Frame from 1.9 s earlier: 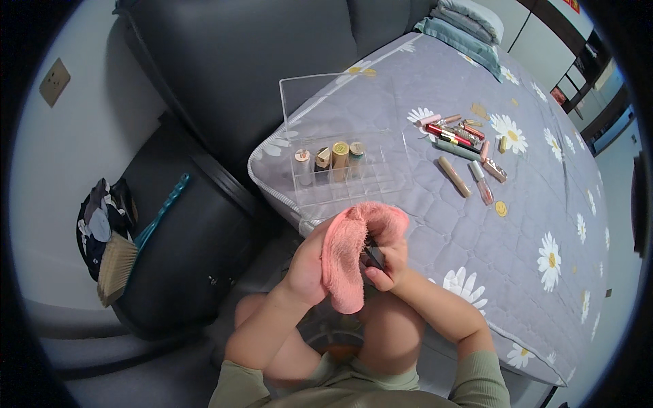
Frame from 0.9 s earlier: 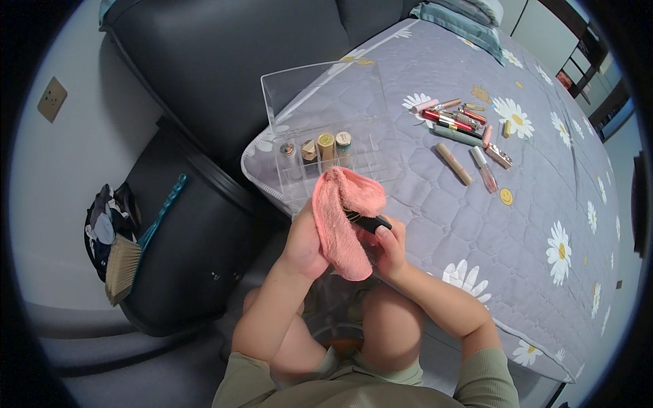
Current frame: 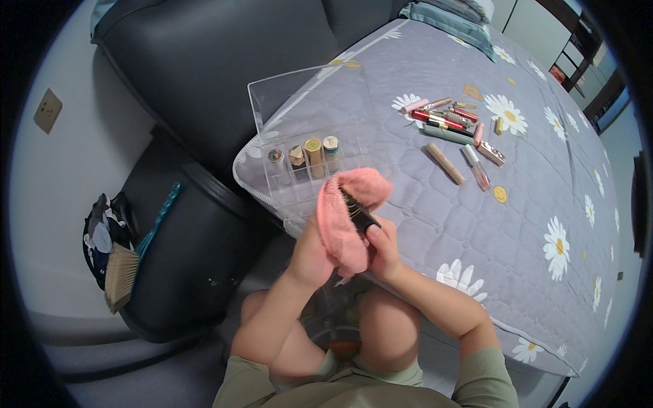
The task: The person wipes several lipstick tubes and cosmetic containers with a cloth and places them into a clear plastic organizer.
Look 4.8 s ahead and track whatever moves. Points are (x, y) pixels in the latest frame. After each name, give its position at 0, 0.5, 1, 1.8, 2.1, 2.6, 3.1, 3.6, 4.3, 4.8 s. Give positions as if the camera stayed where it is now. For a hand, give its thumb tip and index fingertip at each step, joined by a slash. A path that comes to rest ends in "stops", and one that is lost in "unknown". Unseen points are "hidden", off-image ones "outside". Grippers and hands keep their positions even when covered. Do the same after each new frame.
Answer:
pink cloth: (345, 216) (338, 220) (364, 223) (329, 232) (346, 225) (340, 231) (343, 224) (340, 216) (347, 229) (361, 229)
black lipstick with gold stripes: (360, 214) (360, 229) (361, 208) (321, 192) (356, 185) (340, 191) (338, 190) (331, 176) (363, 201) (417, 169)
left hand: (331, 203)/(356, 184) (302, 198)/(339, 182) (355, 227)/(357, 198) (306, 188)/(334, 184) (349, 204)/(351, 176) (326, 187)/(341, 184) (331, 192)/(342, 179) (323, 186)/(327, 169) (347, 187)/(355, 181) (354, 197)/(369, 188)
right hand: (370, 226)/(354, 233) (359, 245)/(350, 234) (361, 236)/(365, 240) (353, 231)/(365, 222) (364, 218)/(368, 207) (350, 237)/(354, 220) (360, 221)/(359, 183) (360, 210)/(355, 191) (362, 218)/(361, 187) (428, 173)/(423, 151)

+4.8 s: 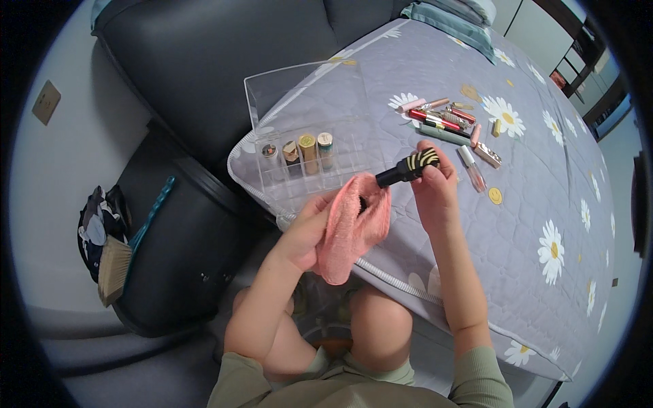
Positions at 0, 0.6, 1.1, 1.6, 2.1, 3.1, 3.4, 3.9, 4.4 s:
pink cloth: (352, 226) (343, 227) (338, 227) (341, 227) (341, 232) (341, 257) (335, 245) (332, 237) (337, 234)
black lipstick with gold stripes: (410, 167) (402, 190) (404, 183) (401, 177) (385, 194) (365, 202) (380, 177) (358, 136) (348, 140)
left hand: (346, 194)/(362, 185) (336, 188)/(358, 209) (330, 188)/(349, 196) (343, 190)/(351, 186) (342, 188)/(352, 198) (323, 193)/(345, 216) (320, 192)/(341, 212) (311, 189)/(335, 197) (323, 186)/(338, 199)
right hand: (421, 172)/(417, 149) (419, 195)/(409, 169) (422, 180)/(408, 157) (418, 174)/(404, 152) (393, 204)/(396, 173) (374, 208)/(378, 180) (396, 182)/(400, 160) (367, 142)/(365, 120) (357, 144)/(349, 115)

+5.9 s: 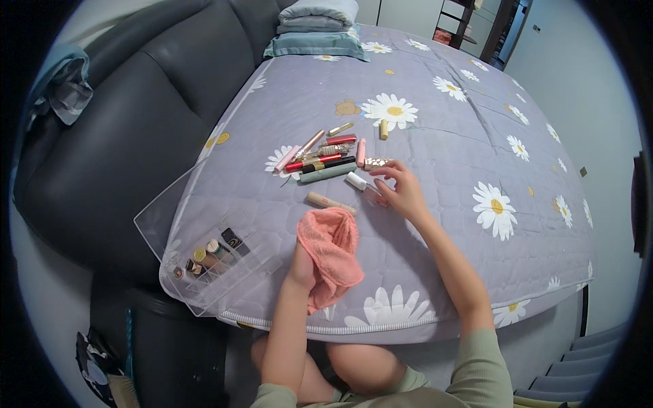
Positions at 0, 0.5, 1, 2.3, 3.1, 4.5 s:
pink cloth: (330, 255) (327, 251) (326, 253) (221, 338) (249, 330) (244, 314)
rose-gold patterned lipstick: (377, 164) (378, 164) (379, 177) hidden (249, 312) (251, 312)
left hand: (313, 219)/(339, 215) (303, 220)/(329, 214) (309, 229)/(330, 212) (194, 319)/(202, 303) (228, 307)/(243, 295) (243, 306)/(252, 293)
right hand: (382, 181)/(377, 174) (387, 168)/(385, 161) (387, 189)/(390, 175) (239, 327)/(228, 303) (244, 300)/(234, 296) (250, 318)/(242, 307)

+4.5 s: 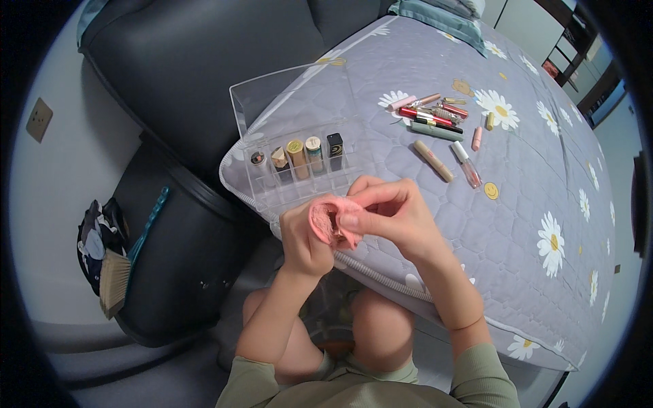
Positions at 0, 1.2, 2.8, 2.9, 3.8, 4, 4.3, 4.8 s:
pink cloth: (332, 222) (346, 225) (332, 228) (334, 228) (329, 212) (306, 196) (282, 203) (297, 199)
rose-gold patterned lipstick: (335, 224) hidden (322, 199) (321, 195) (332, 169) (297, 174) (267, 182) (293, 179)
left hand: (332, 213)/(342, 205) (333, 189)/(354, 178) (305, 205)/(305, 183) (313, 206)/(304, 182) (320, 188)/(318, 162) (284, 190)/(295, 165) (248, 194)/(274, 174) (262, 187)/(300, 168)
right hand: (347, 225)/(338, 211) (354, 189)/(351, 179) (338, 205)/(329, 190) (339, 203)/(331, 189) (348, 189)/(344, 172) (327, 222)/(318, 196) (311, 249)/(296, 213) (306, 251)/(306, 201)

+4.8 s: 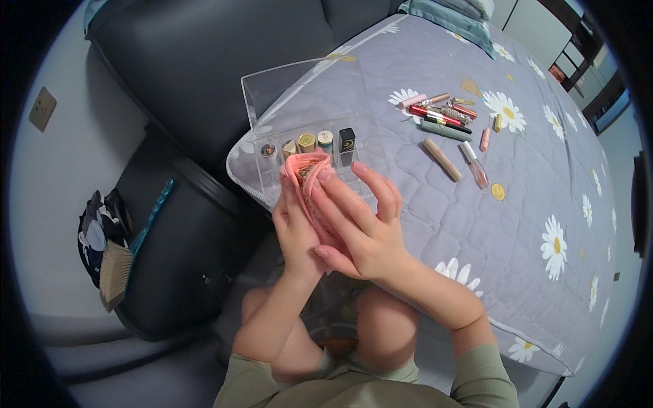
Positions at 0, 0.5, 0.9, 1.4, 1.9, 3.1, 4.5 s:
pink cloth: (311, 192) (334, 226) (350, 234) (356, 231) (361, 219) (337, 242) (344, 233)
rose-gold patterned lipstick: (307, 171) (336, 198) (357, 202) (372, 176) (374, 174) (356, 206) (389, 138)
left hand: (276, 178)/(315, 160) (304, 180)/(321, 182) (331, 190)/(355, 190) (360, 203)/(363, 178) (360, 194)/(366, 173) (312, 190)/(351, 188) (314, 199)/(351, 199)
right hand: (319, 245)/(321, 194) (359, 210)/(356, 170) (363, 204)/(361, 176) (376, 179)/(375, 161) (377, 173)/(381, 159) (363, 221)/(366, 186) (397, 149)/(406, 125)

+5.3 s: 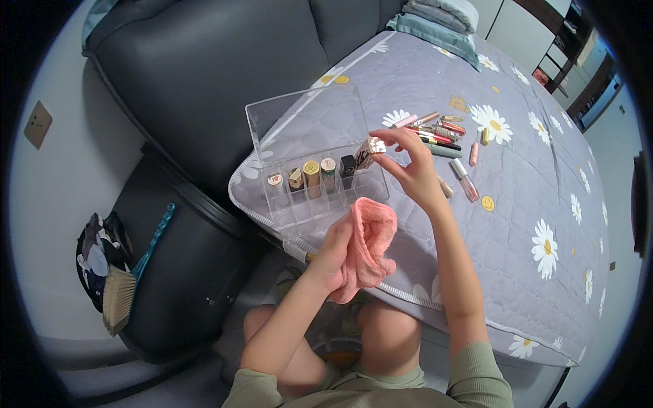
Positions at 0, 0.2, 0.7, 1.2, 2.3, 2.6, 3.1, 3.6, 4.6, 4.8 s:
pink cloth: (367, 247) (367, 245) (365, 247) (355, 245) (314, 246) (329, 264) (372, 314) (401, 261) (416, 188) (416, 187)
rose-gold patterned lipstick: (369, 152) (368, 157) (364, 161) stops
left hand: (348, 207)/(373, 214) (346, 207)/(372, 214) (345, 209)/(371, 211) (328, 213)/(358, 209) (325, 244)/(310, 237) (309, 247)/(305, 228) (388, 301)/(400, 270) (409, 245)/(422, 226) (395, 159)/(408, 153) (395, 157)/(410, 152)
right hand: (378, 160)/(378, 138) (378, 164)/(376, 144) (372, 165)/(373, 151) (370, 166)/(373, 152) (332, 269)/(333, 237) (357, 268)/(356, 255) (397, 297)/(392, 277) (444, 227)/(445, 220) (468, 150)/(464, 141) (464, 137)/(459, 125)

